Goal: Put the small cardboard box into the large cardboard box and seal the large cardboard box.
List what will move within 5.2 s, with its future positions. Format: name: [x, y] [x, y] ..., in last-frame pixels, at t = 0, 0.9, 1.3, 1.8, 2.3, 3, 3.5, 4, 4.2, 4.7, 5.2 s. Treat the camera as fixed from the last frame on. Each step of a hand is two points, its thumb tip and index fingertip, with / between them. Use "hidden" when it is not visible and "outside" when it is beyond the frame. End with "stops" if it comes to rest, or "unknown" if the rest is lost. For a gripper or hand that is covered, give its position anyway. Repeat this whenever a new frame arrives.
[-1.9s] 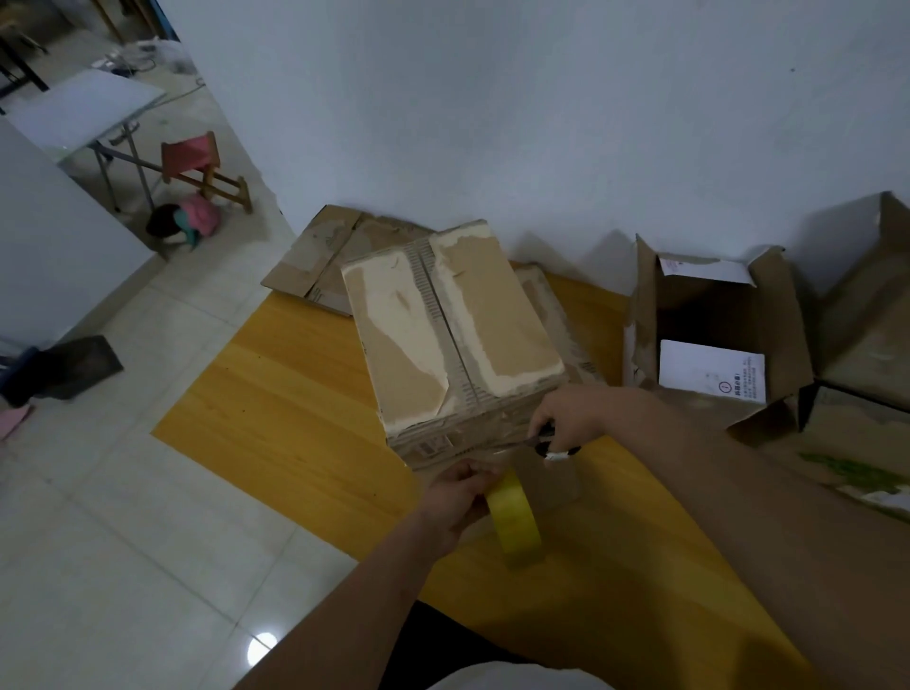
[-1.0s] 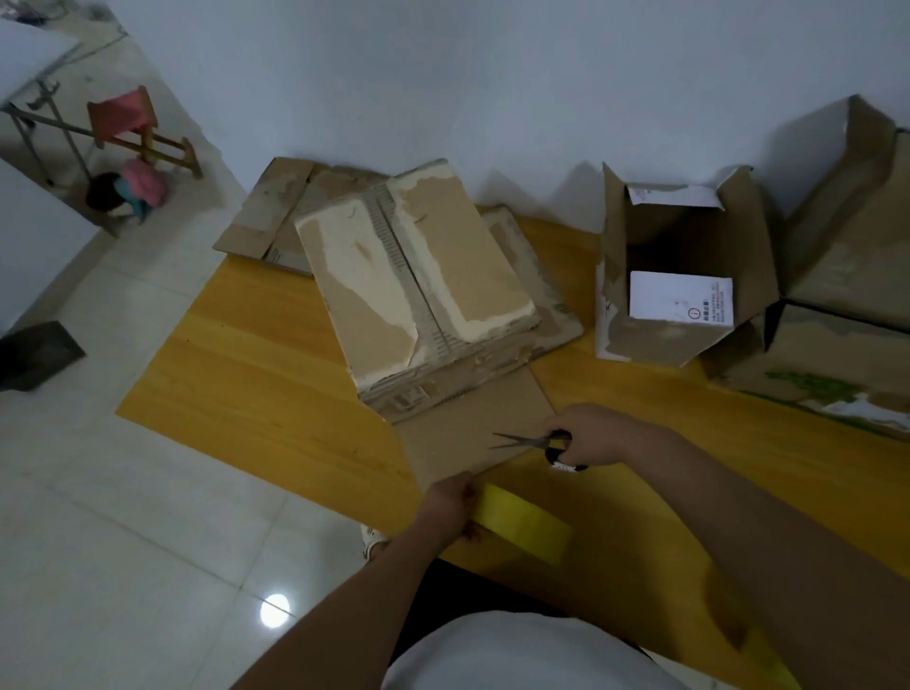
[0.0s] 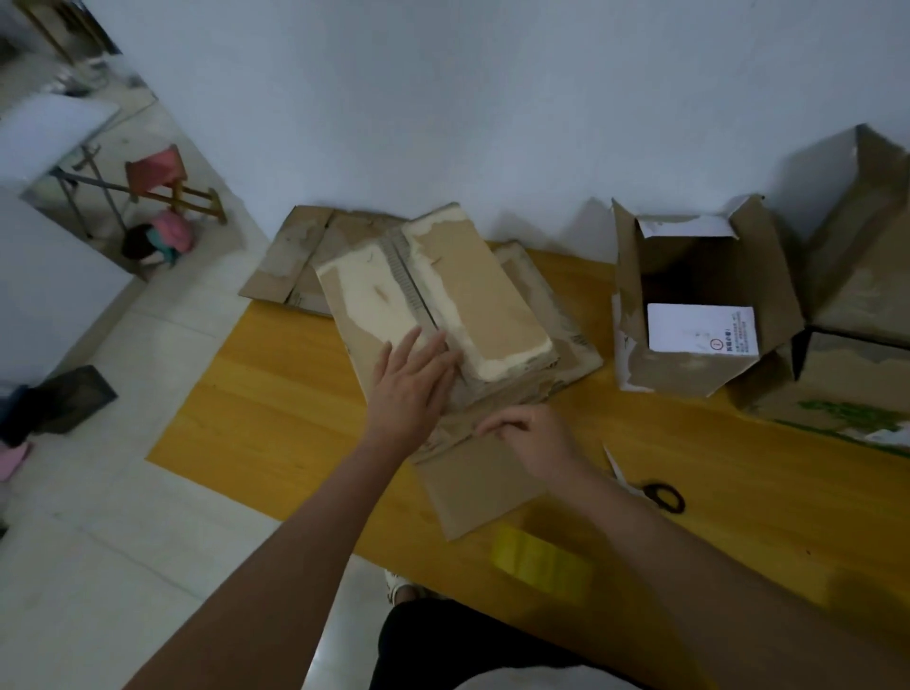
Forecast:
large cardboard box with torn patches: [441, 327] [438, 335] [480, 307] [473, 307] [473, 307] [473, 307] [473, 307] [473, 307] [473, 307] [473, 307] [465, 304]
yellow roll of packing tape: [542, 565] [542, 565] [542, 565] [542, 565] [525, 556] [437, 446] [499, 423] [597, 438] [600, 406] [596, 402] [585, 416]
left hand: [453, 370]/[456, 352] [397, 357]/[349, 345] [420, 310]/[386, 271] [459, 446]/[467, 455] [496, 525]/[514, 562] [393, 392]/[400, 401] [332, 324]/[345, 332] [336, 336]/[349, 342] [343, 342]/[357, 345] [351, 361]/[364, 362] [367, 346]/[340, 354]
right hand: [503, 427]/[475, 436] [526, 336]/[539, 327] [535, 378]/[561, 354] [534, 470]/[537, 483] [510, 524]/[541, 554] [411, 412]/[454, 440] [454, 366]/[503, 386] [534, 372]/[589, 402] [552, 357]/[606, 392] [547, 360]/[596, 385] [534, 368]/[582, 392]

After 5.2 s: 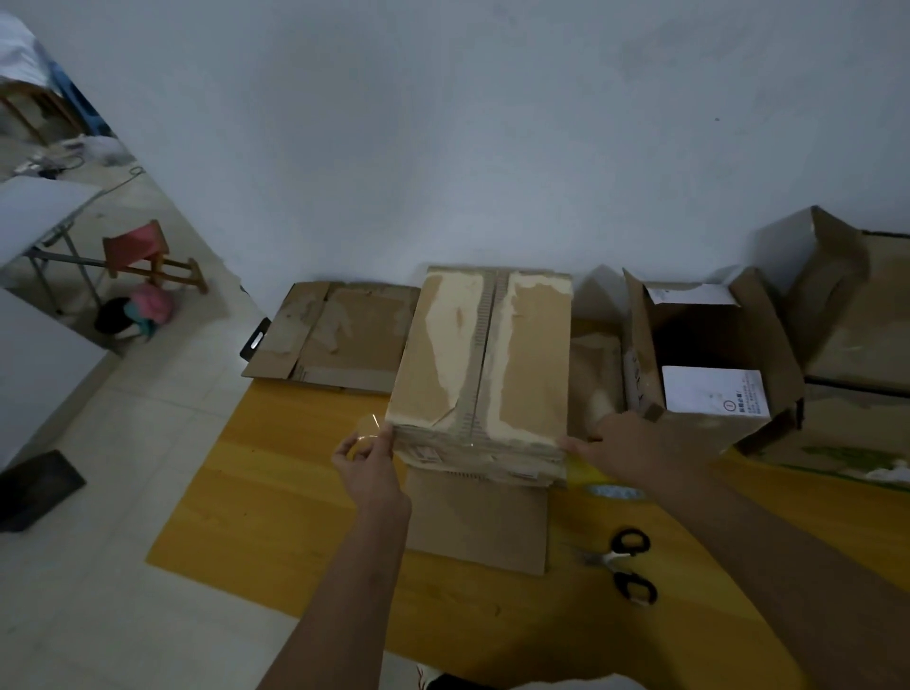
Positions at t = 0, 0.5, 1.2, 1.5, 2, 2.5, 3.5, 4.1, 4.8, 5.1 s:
yellow roll of packing tape: [611, 479] [563, 492] [568, 494] [563, 485] [563, 485] [563, 485] [569, 485] [574, 490] [614, 536] [596, 520]
black-handled scissors: [616, 562] [616, 562] [616, 562] [616, 562] [614, 563] [709, 533] [506, 436] [504, 430] [504, 430] [563, 418]
left hand: [392, 425]/[363, 434] [368, 401]/[344, 407] [510, 477]/[514, 448] [507, 473]/[510, 445] [507, 468]/[508, 444] [511, 472]/[512, 447] [541, 479]/[526, 482] [573, 481]/[545, 471] [576, 500]/[587, 504] [580, 502]/[570, 498]
right hand: [558, 435]/[609, 457] [526, 442]/[570, 469] [520, 443]/[570, 476] [598, 432]/[593, 460] [623, 580]/[616, 537] [701, 548]/[705, 517] [527, 444]/[503, 425] [520, 437]/[501, 420] [521, 434]/[501, 419] [576, 430]/[552, 420]

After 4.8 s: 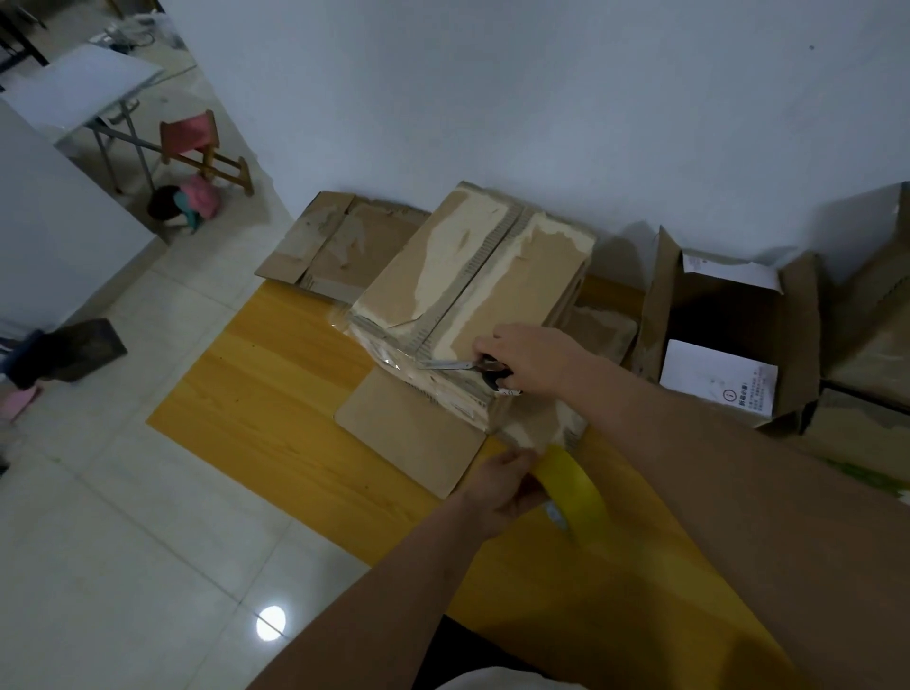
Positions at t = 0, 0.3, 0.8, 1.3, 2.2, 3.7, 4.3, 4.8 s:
yellow roll of packing tape: [570, 495] [556, 476] [556, 483] [557, 477] [530, 510] [483, 473] stops
black-handled scissors: [478, 367] [537, 366] [568, 414] [561, 416] [614, 501] [610, 521] stops
left hand: [540, 453]/[551, 459] [543, 456]/[536, 449] [542, 457]/[533, 450] [543, 452]/[536, 444] [474, 492]/[483, 487] [451, 348]/[479, 334] [461, 394]/[466, 344] [478, 398]/[503, 339]
right hand: [497, 376]/[481, 358] [551, 382]/[531, 369] [593, 396]/[565, 405] [583, 394]/[558, 409] [612, 519]/[617, 504] [529, 431]/[543, 432] [531, 431]/[552, 431] [537, 435]/[545, 425]

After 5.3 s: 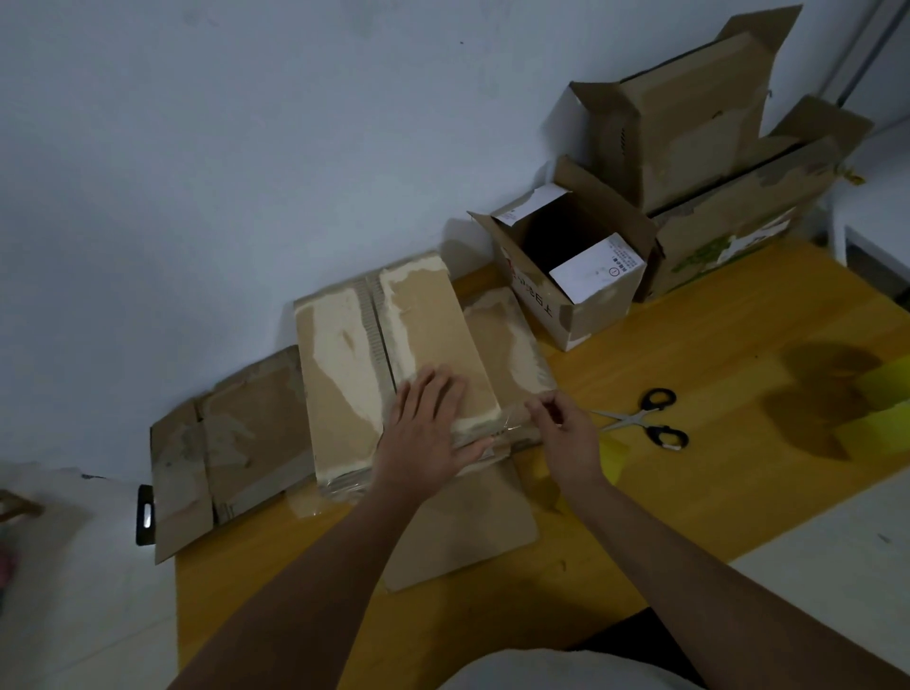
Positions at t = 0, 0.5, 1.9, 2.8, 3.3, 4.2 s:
left hand: [489, 438]/[457, 379] [490, 434]/[458, 377] [483, 451]/[452, 382] [259, 484]/[271, 475] [293, 518]/[305, 516] [311, 489]/[325, 494]
right hand: [532, 401]/[527, 414] [503, 392]/[502, 405] [490, 434]/[490, 409] [383, 477]/[390, 456] [346, 495]/[391, 466] [351, 495]/[391, 461]

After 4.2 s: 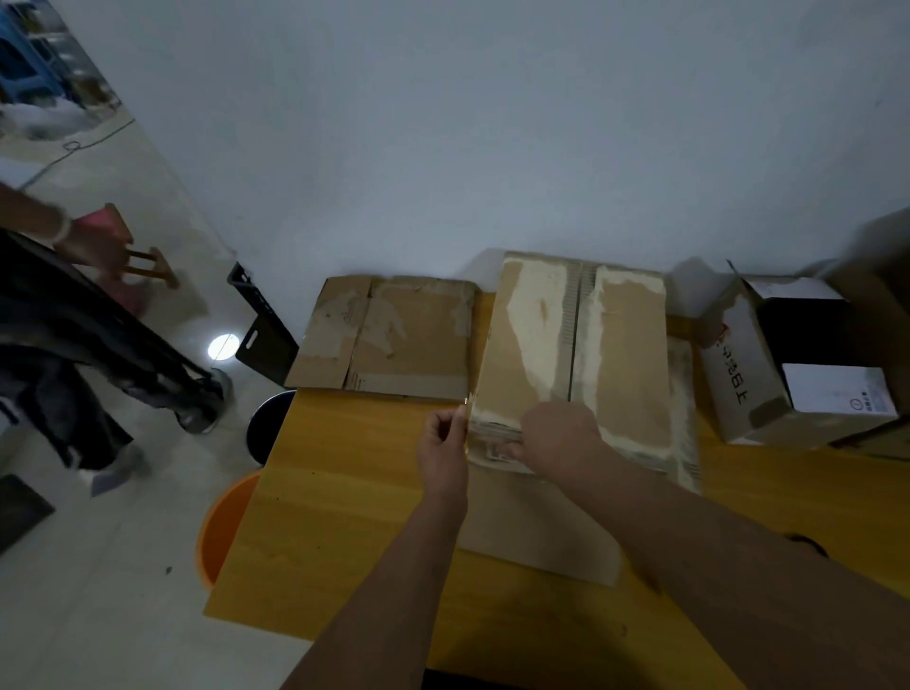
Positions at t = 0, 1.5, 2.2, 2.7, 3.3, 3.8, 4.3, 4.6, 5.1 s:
large cardboard box with torn patches: [574, 370] [581, 366] [581, 369] [581, 391] [573, 309] [658, 362] [648, 352] [654, 346] [610, 348]
left hand: [461, 411]/[467, 423] [478, 430]/[486, 385] [518, 400]/[501, 382] [499, 465]/[480, 435] [455, 293]/[420, 286] [573, 265]/[541, 203] [551, 254]/[493, 208] [569, 386]/[547, 378] [550, 314]/[517, 281]
right hand: [498, 440]/[541, 435] [540, 430]/[544, 423] [606, 443]/[605, 410] [679, 302]/[717, 262] [746, 337]/[758, 324] [768, 403]/[746, 393] [857, 300]/[840, 293] [865, 295]/[846, 285] [720, 388]/[717, 388]

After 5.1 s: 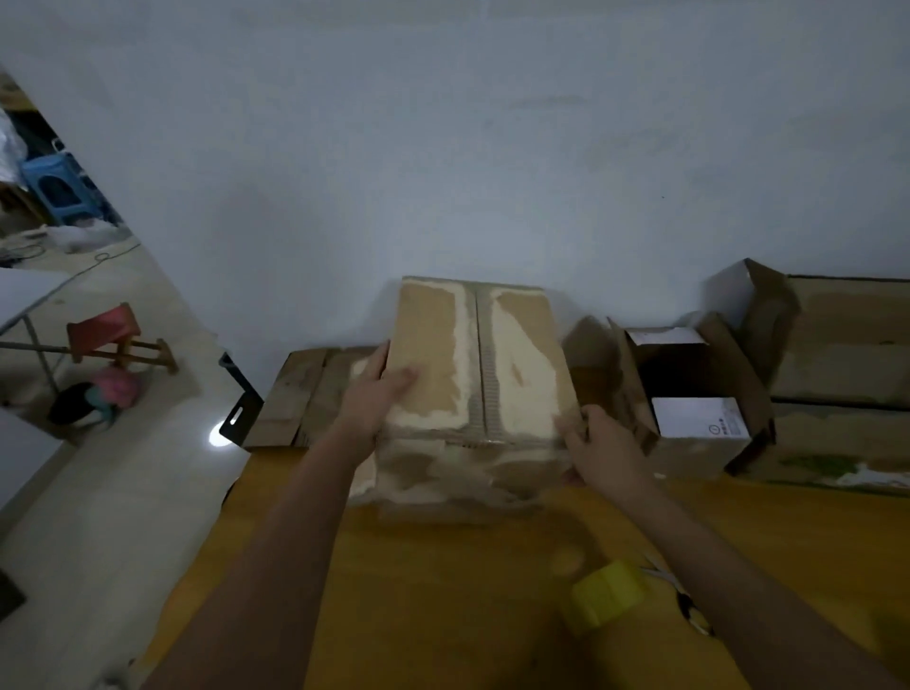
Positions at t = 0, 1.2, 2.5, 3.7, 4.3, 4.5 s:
large cardboard box with torn patches: [476, 387] [489, 393] [477, 414] [486, 395] stops
yellow roll of packing tape: [607, 596] [607, 596] [607, 596] [575, 617] [581, 604] [583, 590]
left hand: [416, 361]/[400, 339] [434, 402]/[403, 383] [411, 419]/[389, 390] [501, 502]/[508, 499] [548, 609]/[563, 614] [552, 613]/[559, 594]
right hand: [557, 413]/[566, 416] [568, 451]/[567, 478] [570, 413]/[570, 425] [554, 613]/[573, 590] [567, 586]/[589, 603] [574, 569]/[616, 591]

